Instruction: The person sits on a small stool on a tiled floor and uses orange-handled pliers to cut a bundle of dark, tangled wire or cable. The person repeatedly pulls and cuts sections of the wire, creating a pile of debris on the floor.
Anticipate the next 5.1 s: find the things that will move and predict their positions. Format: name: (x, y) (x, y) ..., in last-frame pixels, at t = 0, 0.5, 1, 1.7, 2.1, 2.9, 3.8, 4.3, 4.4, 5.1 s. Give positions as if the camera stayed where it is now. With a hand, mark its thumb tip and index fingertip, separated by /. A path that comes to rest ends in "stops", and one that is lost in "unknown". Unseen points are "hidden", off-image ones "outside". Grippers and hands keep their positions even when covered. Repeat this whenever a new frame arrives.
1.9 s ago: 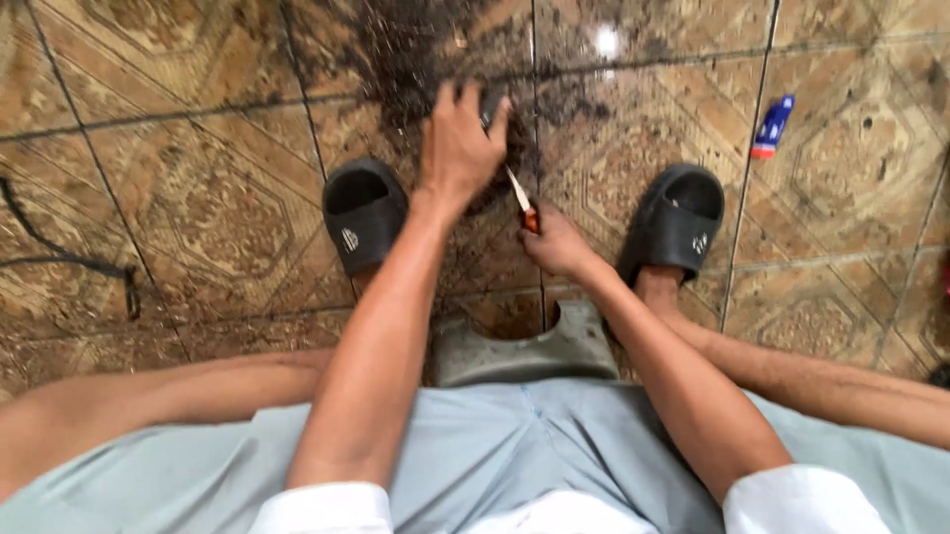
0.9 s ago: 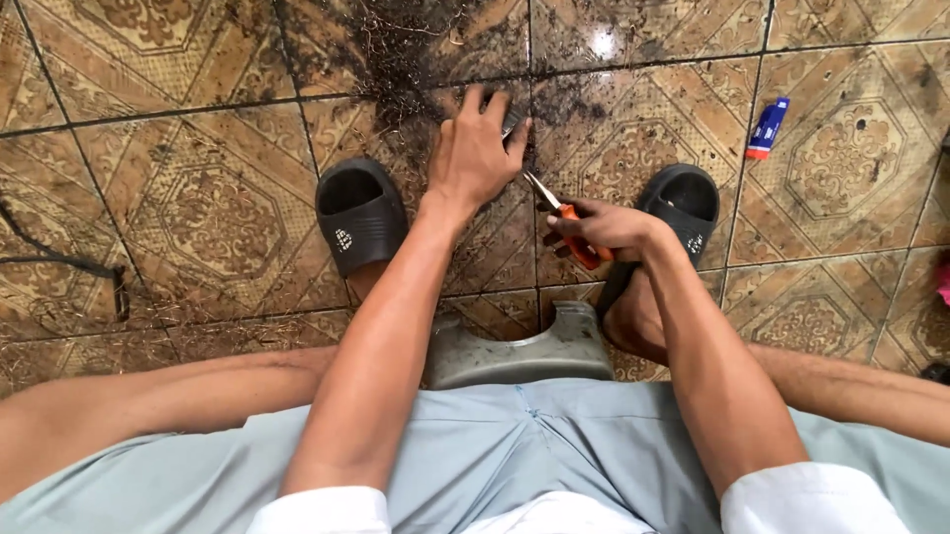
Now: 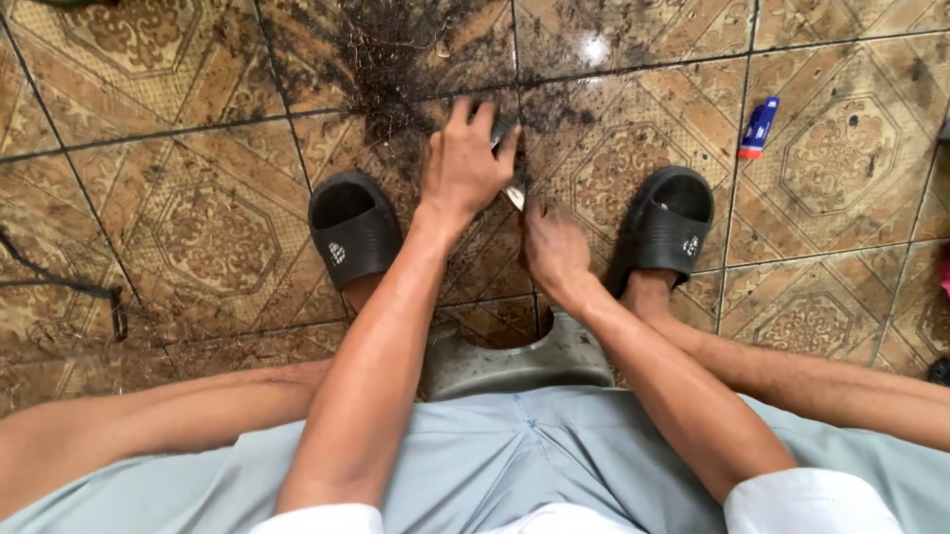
orange-handled pliers: (521, 208) (534, 220) (528, 227) (525, 223) (509, 206) (549, 216) (546, 213) (554, 198) (557, 204) (533, 210)
right hand: (542, 234)/(533, 207) (528, 204)/(519, 217) (513, 215)/(513, 219) (509, 216)/(516, 224) (514, 230)/(519, 191) (531, 220)/(532, 195) (538, 228)/(545, 227) (549, 208)/(547, 210) (559, 218)/(567, 222) (523, 191)/(518, 223)

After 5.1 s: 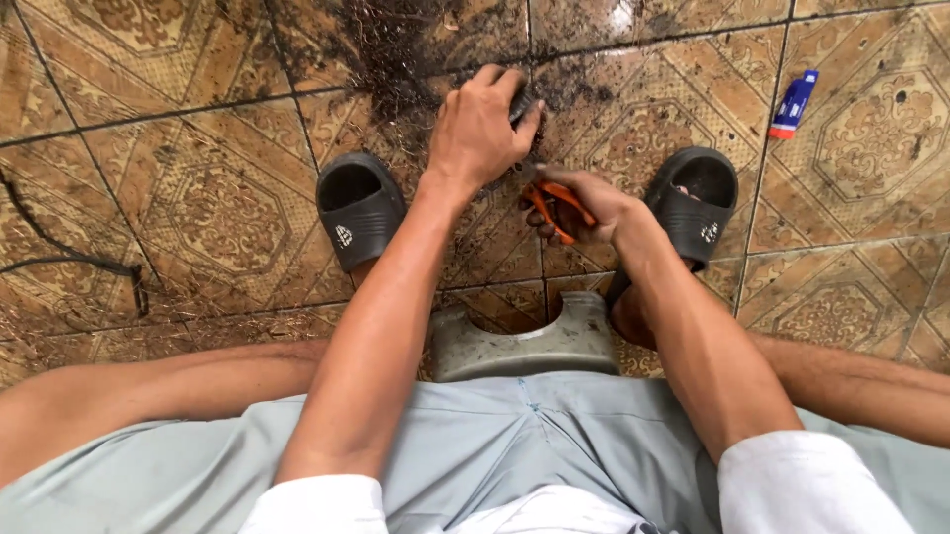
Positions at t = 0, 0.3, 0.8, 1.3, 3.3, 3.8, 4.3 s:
orange-handled pliers: (542, 193) (529, 187) (530, 185) (535, 195) (541, 180) (534, 190) (521, 149)
right hand: (531, 173)/(526, 206) (541, 203)/(550, 168) (534, 211)/(535, 206) (515, 169)/(520, 195) (520, 175)/(521, 185) (512, 178)/(512, 188) (529, 184)/(533, 161)

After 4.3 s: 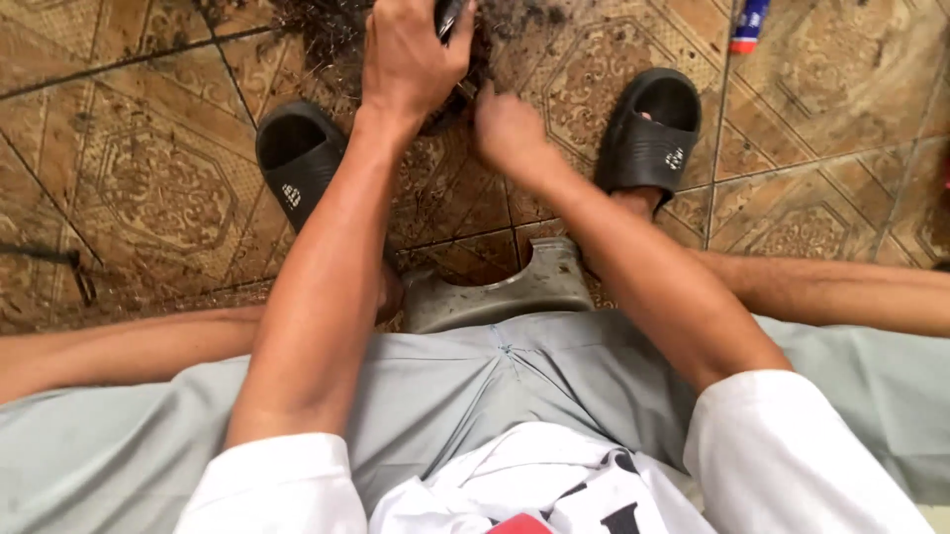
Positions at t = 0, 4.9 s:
orange-handled pliers: (475, 98) (488, 116)
right hand: (486, 135)/(489, 111) (512, 136)/(502, 130)

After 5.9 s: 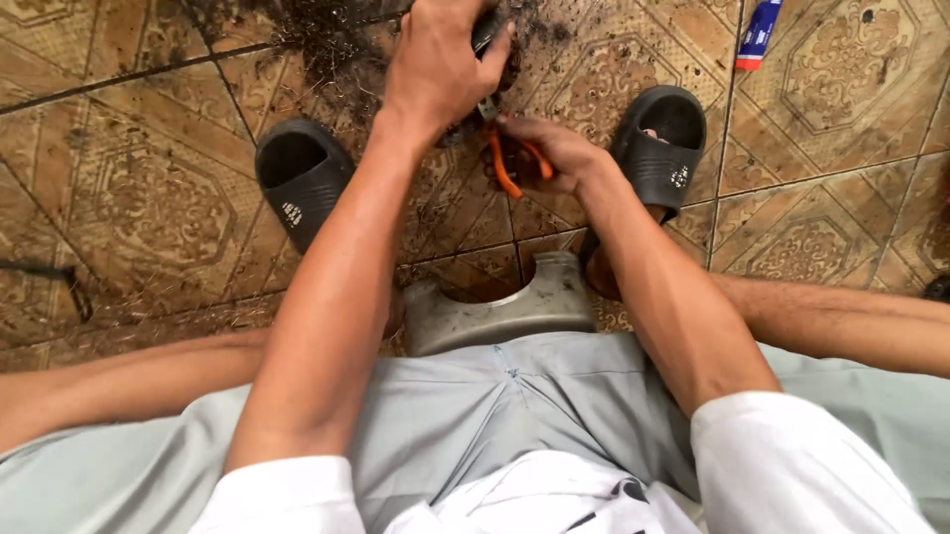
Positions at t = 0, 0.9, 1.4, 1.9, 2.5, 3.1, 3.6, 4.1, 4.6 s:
orange-handled pliers: (500, 139) (489, 124) (507, 139) (501, 100) (522, 100) (511, 124) (512, 112) (566, 114) (525, 130)
metal motor core with dark tangled wire: (484, 59) (484, 57) (483, 56) (484, 66) (476, 67) (477, 62) (444, 50) (436, 35) (425, 40)
right hand: (499, 123)/(498, 139) (512, 144)/(502, 140) (487, 121)/(490, 145) (536, 121)/(533, 92) (528, 102)/(539, 82) (523, 134)/(533, 133) (510, 140)/(526, 138) (557, 141)/(563, 134) (518, 138)/(523, 133)

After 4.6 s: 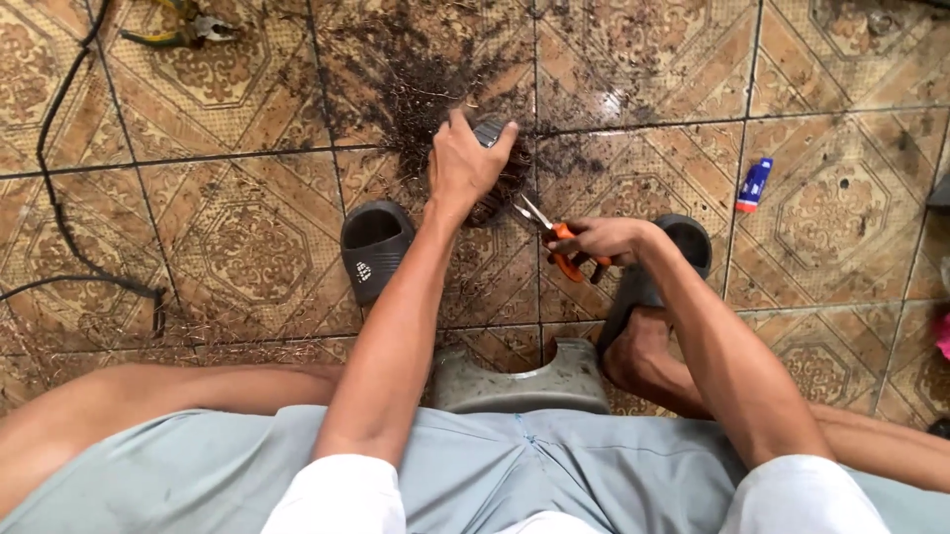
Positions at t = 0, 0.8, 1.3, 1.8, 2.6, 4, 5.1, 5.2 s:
orange-handled pliers: (558, 237) (528, 236) (530, 234) (619, 228) (751, 168) outside outside outside
metal motor core with dark tangled wire: (493, 166) (497, 161) (498, 171) (500, 190) (478, 209) (449, 204) stops
left hand: (516, 127)/(475, 123) (528, 143)/(492, 138) (530, 155)/(496, 134) (492, 135)/(467, 137) (483, 166)/(441, 165) (442, 176)/(408, 181) (438, 172)/(396, 180) (439, 173)/(397, 180)
right hand: (552, 242)/(556, 239) (520, 227)/(514, 238) (524, 247)/(532, 256) (611, 247)/(619, 258) (820, 173)/(806, 166) outside outside outside

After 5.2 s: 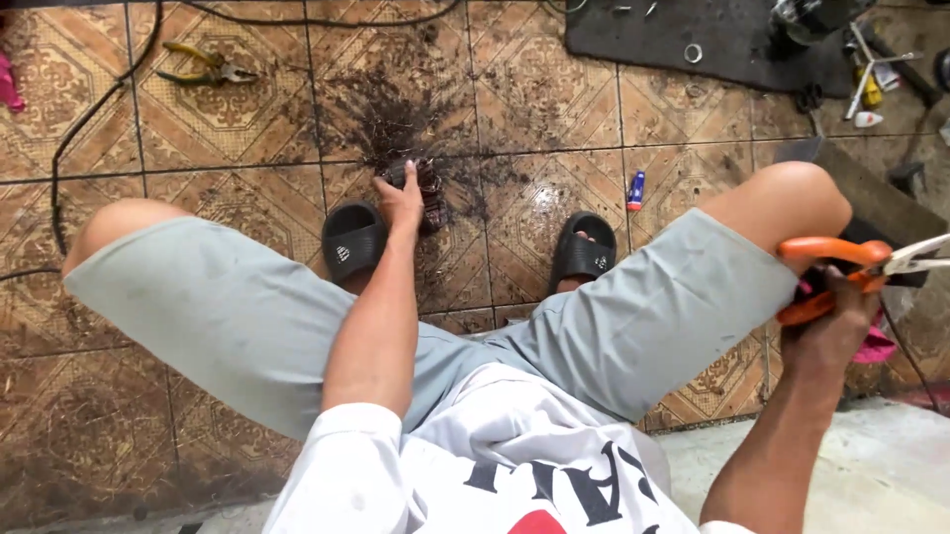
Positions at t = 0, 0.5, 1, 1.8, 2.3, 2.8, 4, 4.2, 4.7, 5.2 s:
orange-handled pliers: (864, 268) (820, 168) (770, 54) outside outside outside (452, 211) stops
metal motor core with dark tangled wire: (417, 193) (416, 183) (416, 177) (425, 174) (428, 175) (428, 177) (423, 155) stops
left hand: (408, 164)/(374, 179) (409, 160)/(403, 181) (412, 153)/(406, 178) (406, 146)/(399, 176) (419, 136)/(402, 169) (425, 142)/(413, 164) (427, 129)/(423, 149) (439, 135)/(430, 152) stops

